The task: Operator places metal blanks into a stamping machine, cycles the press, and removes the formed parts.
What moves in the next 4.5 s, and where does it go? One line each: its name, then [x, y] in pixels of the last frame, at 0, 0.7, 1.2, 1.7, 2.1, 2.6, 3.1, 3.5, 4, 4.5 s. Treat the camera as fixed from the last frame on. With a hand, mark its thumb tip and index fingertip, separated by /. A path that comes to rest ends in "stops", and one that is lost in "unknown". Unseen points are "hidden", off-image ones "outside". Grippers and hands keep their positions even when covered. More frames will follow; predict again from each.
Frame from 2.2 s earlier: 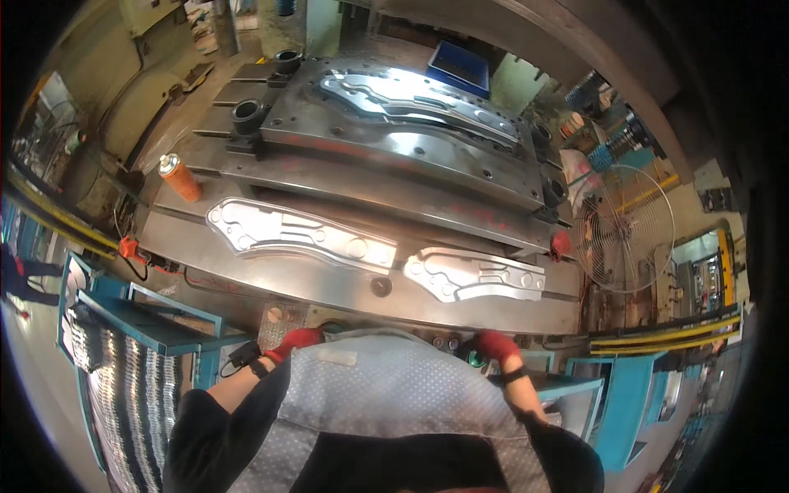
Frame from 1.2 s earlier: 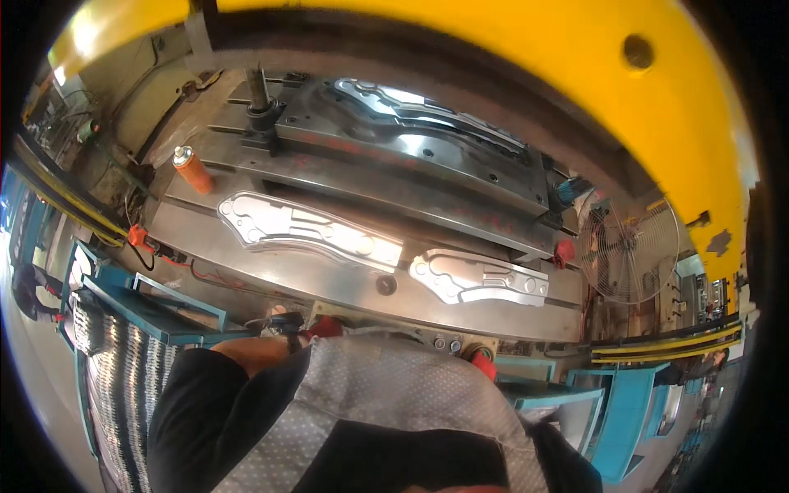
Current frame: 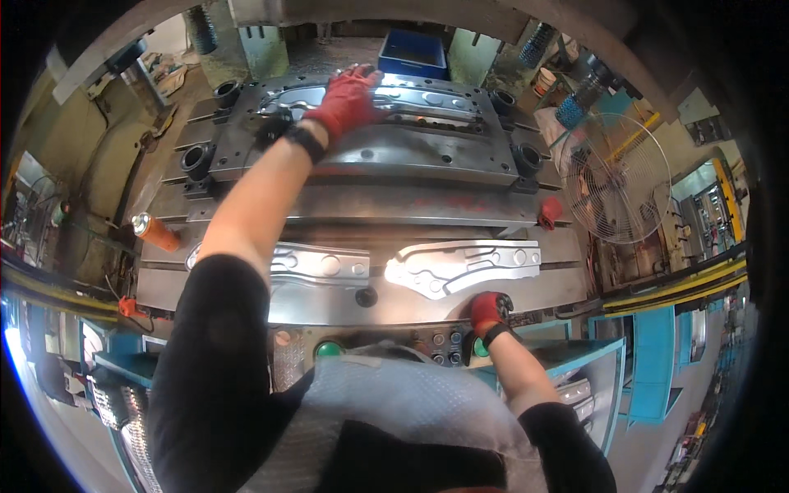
curved silver metal part: [370, 99] [380, 100] [376, 98] [373, 102] [370, 97] [376, 95] [365, 95] [320, 220] [282, 246] [322, 233]
left hand: [393, 105]/[389, 71] [384, 108]/[384, 87] [388, 109]/[388, 85] [438, 119]/[436, 91] [445, 120]/[440, 90] [398, 112]/[394, 80] [354, 112]/[342, 82] [285, 254]/[292, 183] [254, 270]/[259, 219] [253, 309]/[273, 276]
right hand: [482, 312]/[486, 310] [483, 313]/[488, 312] [482, 313]/[487, 311] [481, 317]/[489, 311] [481, 317]/[490, 312] [479, 314]/[486, 310] [481, 315]/[488, 308] [487, 306]/[491, 302] [492, 304]/[496, 302] [493, 299]/[498, 297]

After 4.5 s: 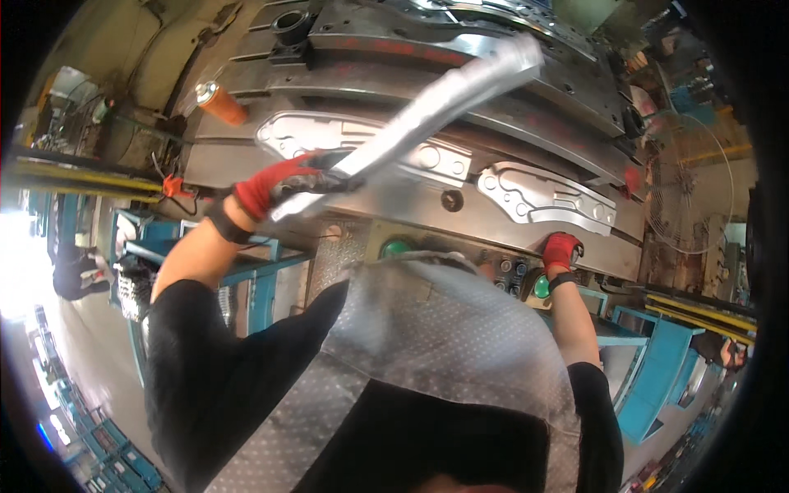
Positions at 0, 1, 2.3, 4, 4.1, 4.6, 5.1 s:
orange spray can: [221, 104] [221, 104] [221, 104] [221, 104] [216, 102] [209, 100] [334, 169]
curved silver metal part: [413, 126] [396, 135] [413, 117] [351, 140] stops
left hand: [338, 188]/[362, 157] [354, 167]/[413, 188] [339, 170]/[380, 176] [231, 108]/[184, 115] [236, 107]/[188, 113] [200, 97]/[188, 92] [305, 160]/[349, 134]
right hand: [555, 243]/[559, 242] [554, 241]/[557, 241] [557, 245]/[561, 244] [556, 246]/[560, 245] [557, 247]/[562, 244] [554, 254]/[556, 247] [333, 174]/[325, 80]

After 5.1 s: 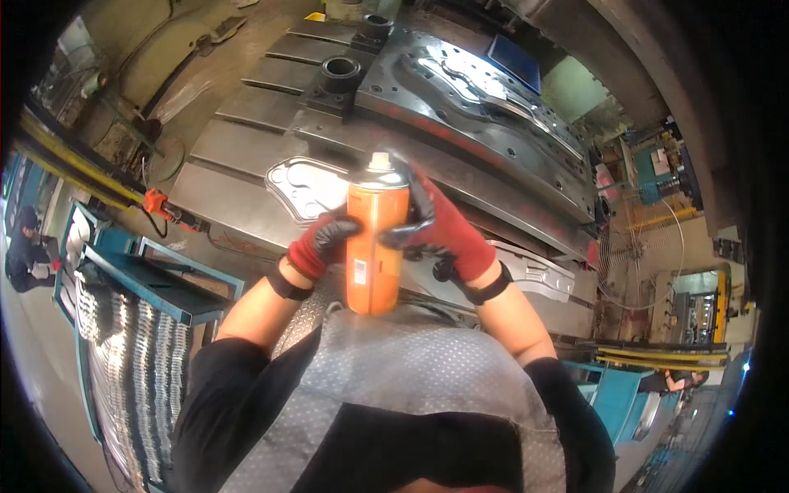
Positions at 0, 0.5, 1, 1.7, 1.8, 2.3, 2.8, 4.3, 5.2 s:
orange spray can: [375, 237] [427, 203] [431, 234] [425, 231] [422, 234] [501, 126] [491, 114] [501, 132] [521, 144]
left hand: [350, 222]/[381, 201] [420, 263]/[416, 209] [408, 274]/[434, 257] [427, 278]/[438, 257] [422, 283]/[434, 260] [388, 271]/[382, 255] [382, 263]/[379, 249] stops
right hand: [381, 243]/[390, 150] [407, 203]/[467, 153] [434, 214]/[452, 158] [409, 214]/[426, 164] [405, 223]/[420, 174] [474, 102]/[477, 71] [458, 101]/[455, 74] [474, 113]/[469, 82] [496, 124]/[496, 96]

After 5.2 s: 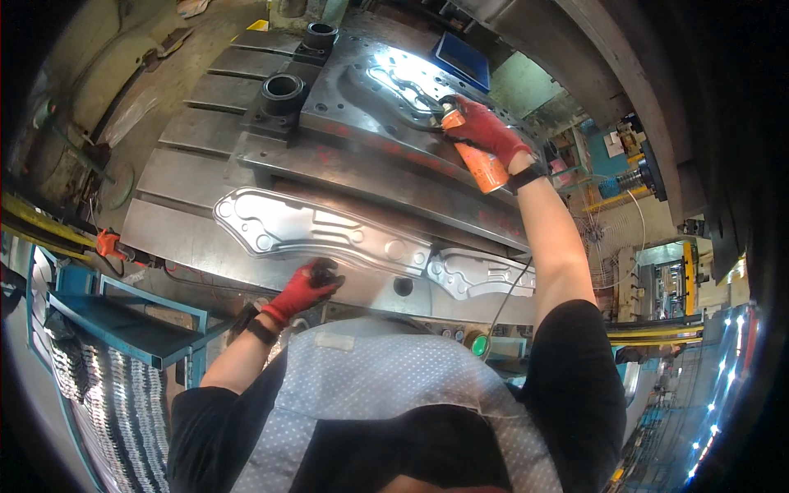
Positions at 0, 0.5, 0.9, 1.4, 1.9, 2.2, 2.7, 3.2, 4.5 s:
orange spray can: [473, 149] [485, 151] [515, 166] [476, 149] [515, 167] [494, 157] [438, 132] [445, 156] [179, 155]
left hand: [336, 285]/[335, 269] [338, 283]/[334, 270] [330, 282]/[331, 267] [329, 277]/[329, 263] [328, 276]/[326, 263] [329, 275]/[328, 261] [323, 277]/[326, 263] [338, 282]/[337, 263] [180, 175]/[165, 176]
right hand: [447, 131]/[446, 101] [461, 136]/[460, 104] [502, 147]/[514, 117] [469, 140]/[471, 104] [506, 155]/[510, 125] [486, 146]/[489, 112] [434, 127]/[436, 99] [430, 149]/[457, 89] [480, 294]/[493, 258]

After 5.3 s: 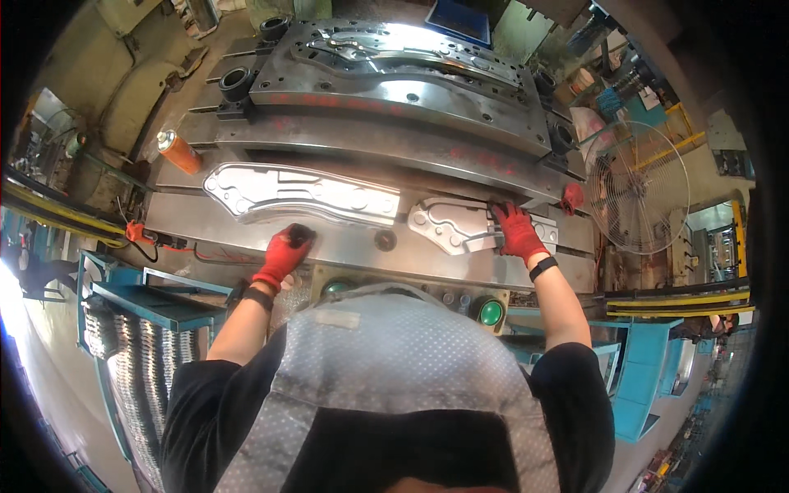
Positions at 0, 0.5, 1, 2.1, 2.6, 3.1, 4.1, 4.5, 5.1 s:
curved silver metal part: [482, 227] [480, 233] [482, 234] [477, 168] [406, 52] [417, 58] [413, 56] [413, 56] hidden
left hand: [312, 239]/[307, 233] [311, 241]/[301, 231] [313, 241]/[307, 232] [312, 239]/[305, 231] [315, 237]/[308, 231] [313, 236]/[307, 230] [326, 308]/[325, 298] [363, 327]/[364, 317] [353, 297]/[355, 290]
right hand: [500, 251]/[494, 205] [498, 259]/[493, 210] [500, 261]/[501, 216] [513, 214]/[514, 148] [435, 73]/[419, 40] [422, 61]/[407, 45] [480, 315]/[484, 311] stops

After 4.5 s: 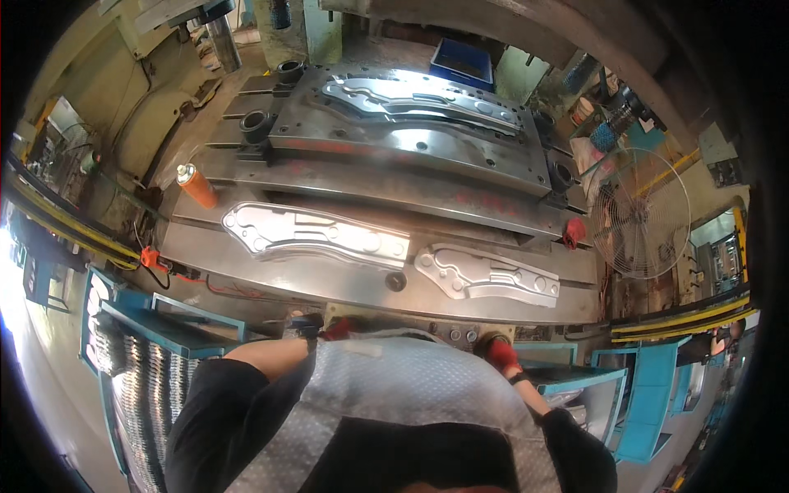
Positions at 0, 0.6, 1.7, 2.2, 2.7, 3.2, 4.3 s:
curved silver metal part: [422, 99] hidden [424, 95] [413, 125] [311, 222] [316, 231] [313, 234]
left hand: [373, 363]/[374, 353] [363, 333]/[365, 327] [429, 100]/[424, 72] [429, 141]/[426, 91] [300, 244]/[301, 192] [313, 250]/[322, 202] [341, 288]/[329, 277]
right hand: [486, 352]/[489, 348] [484, 353]/[487, 350] [487, 317]/[489, 317] [487, 319]/[489, 319] [494, 313]/[498, 312] [497, 311]/[500, 310] [508, 290]/[510, 239]

